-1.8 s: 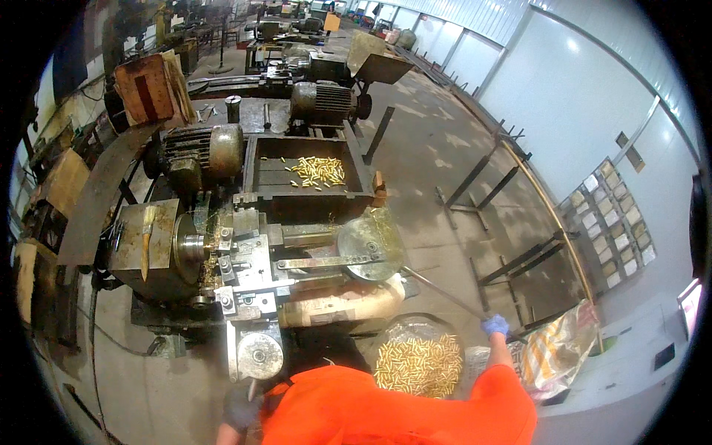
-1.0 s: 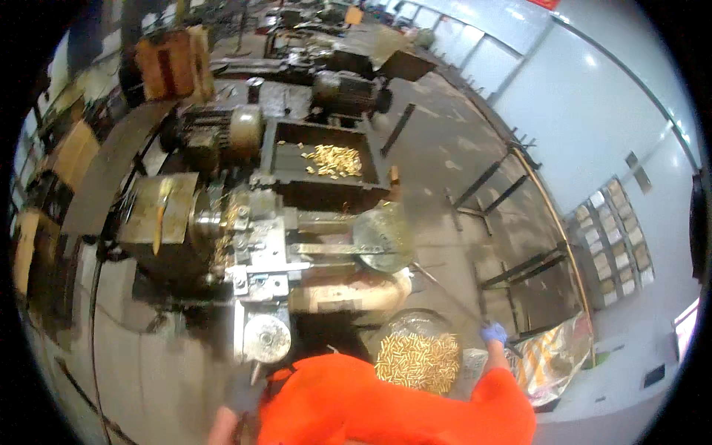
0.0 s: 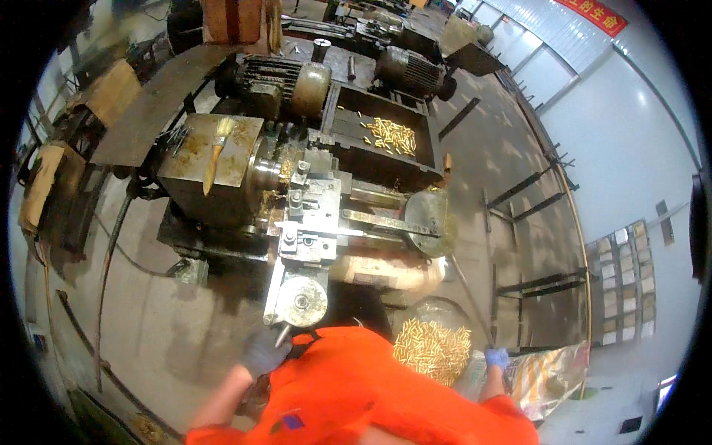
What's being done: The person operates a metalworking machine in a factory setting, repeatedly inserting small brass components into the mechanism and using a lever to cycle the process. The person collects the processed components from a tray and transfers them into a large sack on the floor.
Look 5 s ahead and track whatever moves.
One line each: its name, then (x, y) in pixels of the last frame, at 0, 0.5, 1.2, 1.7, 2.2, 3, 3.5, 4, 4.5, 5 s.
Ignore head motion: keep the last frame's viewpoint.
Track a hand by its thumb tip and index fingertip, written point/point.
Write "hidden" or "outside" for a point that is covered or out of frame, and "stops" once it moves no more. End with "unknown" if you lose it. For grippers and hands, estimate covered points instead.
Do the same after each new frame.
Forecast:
long steel feed lever on large disc: (472, 300) (465, 267) (470, 211) (467, 256) (458, 274) (497, 217) stops
chrome cross-slide lever with black grip: (281, 337) (272, 345) (259, 345) (238, 273) (234, 272) (240, 279) (243, 274) stops
left hand: (290, 343)/(285, 339) (266, 360)/(264, 366) (194, 346)/(204, 355) (186, 223)/(185, 227) (184, 221)/(183, 224) (188, 227)/(185, 227) (192, 232)/(192, 231) (189, 270)/(182, 268) (189, 279)/(182, 277) (99, 289)/(97, 287)
right hand: (491, 347)/(497, 349) (462, 275)/(470, 270) (464, 214)/(470, 207) (468, 259)/(478, 263) (457, 285)/(465, 287) (430, 208)/(432, 205) (484, 232)/(490, 239) (477, 305)/(482, 309) (406, 170)/(414, 175) (287, 135)/(292, 127)

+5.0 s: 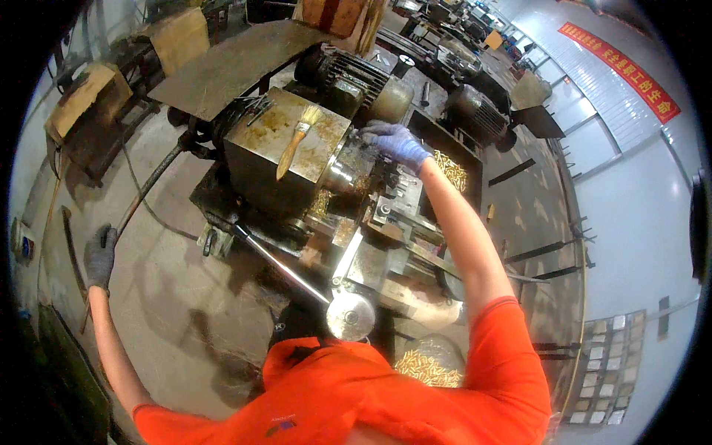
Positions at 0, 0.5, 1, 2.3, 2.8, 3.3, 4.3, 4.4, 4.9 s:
long steel collet clamp lever: (120, 228) (125, 226) (128, 218) (163, 250) (168, 259) stops
wooden-handled paintbrush: (296, 139) (296, 139) (296, 139) (296, 139) (300, 134) (329, 158) (362, 143) (367, 155) (371, 146)
small brass component: (362, 185) (362, 185) (362, 185) (370, 190) hidden hidden (427, 322) (427, 323) (431, 327)
left hand: (113, 228)/(111, 224) (115, 230)/(111, 236) (115, 226)/(113, 235) (160, 266)/(157, 278) (279, 165)/(273, 139) (318, 176)/(322, 161) (363, 154)/(370, 148) (360, 159)/(368, 152) (363, 149)/(370, 141)
right hand: (366, 144)/(369, 137) (385, 144)/(394, 145) (405, 182)/(413, 188) (364, 195)/(387, 200) (422, 242)/(428, 233) (425, 300)/(431, 294) (426, 322)/(431, 319) (425, 325)/(430, 321) (427, 330)/(431, 327)

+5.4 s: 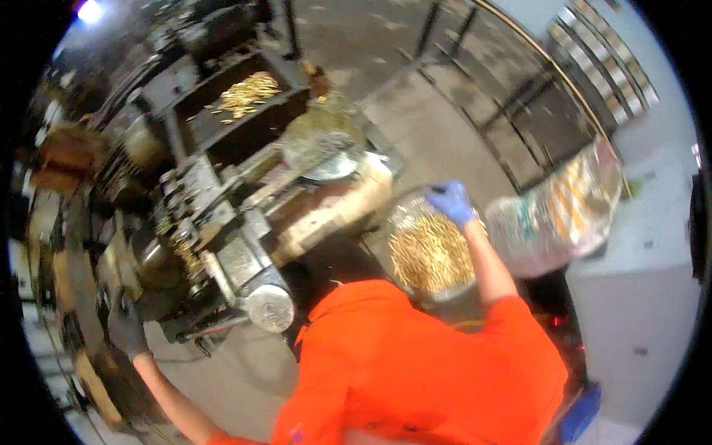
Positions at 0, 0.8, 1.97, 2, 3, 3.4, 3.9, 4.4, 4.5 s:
long steel collet clamp lever: (180, 399) (180, 399) (180, 399) (180, 399) (180, 399) (187, 402) (175, 414) (160, 408) (160, 408)
small brass component: hidden hidden (278, 277) (276, 277) (175, 235) (177, 240) (175, 236) stops
left hand: (124, 293)/(115, 286) (113, 333)/(108, 327) (275, 266)/(290, 267) (277, 267)/(287, 270) (190, 407)/(193, 411) (212, 407)/(220, 410) (197, 428)/(194, 427) (179, 387)/(174, 387) (201, 358)/(193, 358)
right hand: (426, 194)/(430, 190) (426, 228)/(433, 223) (292, 290)/(283, 277) (289, 291)/(280, 279) (189, 251)/(192, 230) (187, 256)/(188, 235) (181, 260)/(189, 229) (200, 231)/(202, 216) (237, 207)/(242, 194)

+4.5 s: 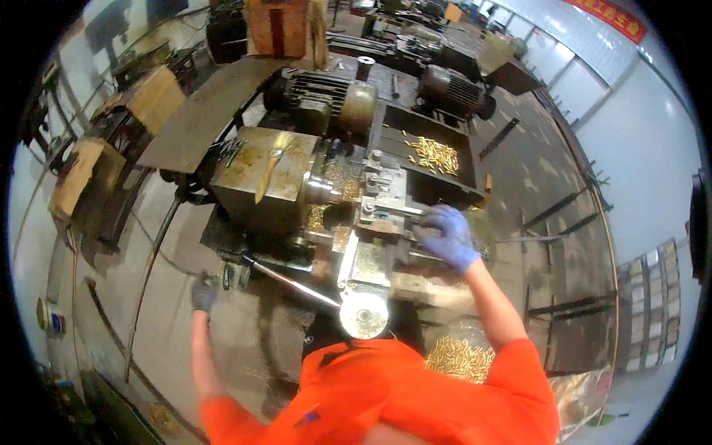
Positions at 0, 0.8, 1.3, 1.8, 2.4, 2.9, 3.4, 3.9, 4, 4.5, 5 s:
long steel feed lever on large disc: (527, 239) (538, 245) (515, 278) (511, 313) (510, 319) (505, 292) (518, 272) (515, 307) (515, 307) (513, 308) (514, 301)
chrome cross-slide lever with black grip: (290, 281) (301, 279) (296, 280) (290, 279) (286, 281) (279, 280) (278, 321) (270, 337) (270, 338) (269, 334) (283, 329)
left hand: (214, 277)/(205, 268) (259, 233)/(256, 233) (246, 229)/(243, 230) (241, 227)/(238, 228) (242, 225)/(240, 226) (240, 238)/(233, 234) (231, 305)/(231, 308) (227, 324)/(226, 325) (227, 326)/(225, 327) (224, 324)/(225, 325) (243, 306)/(240, 306)
right hand: (420, 233)/(429, 228) (510, 250)/(516, 242) (525, 289)/(531, 292) (526, 348)/(531, 352) (522, 358)/(525, 361) (508, 303)/(518, 298) (539, 282)/(546, 282) (541, 331)/(545, 331) stops

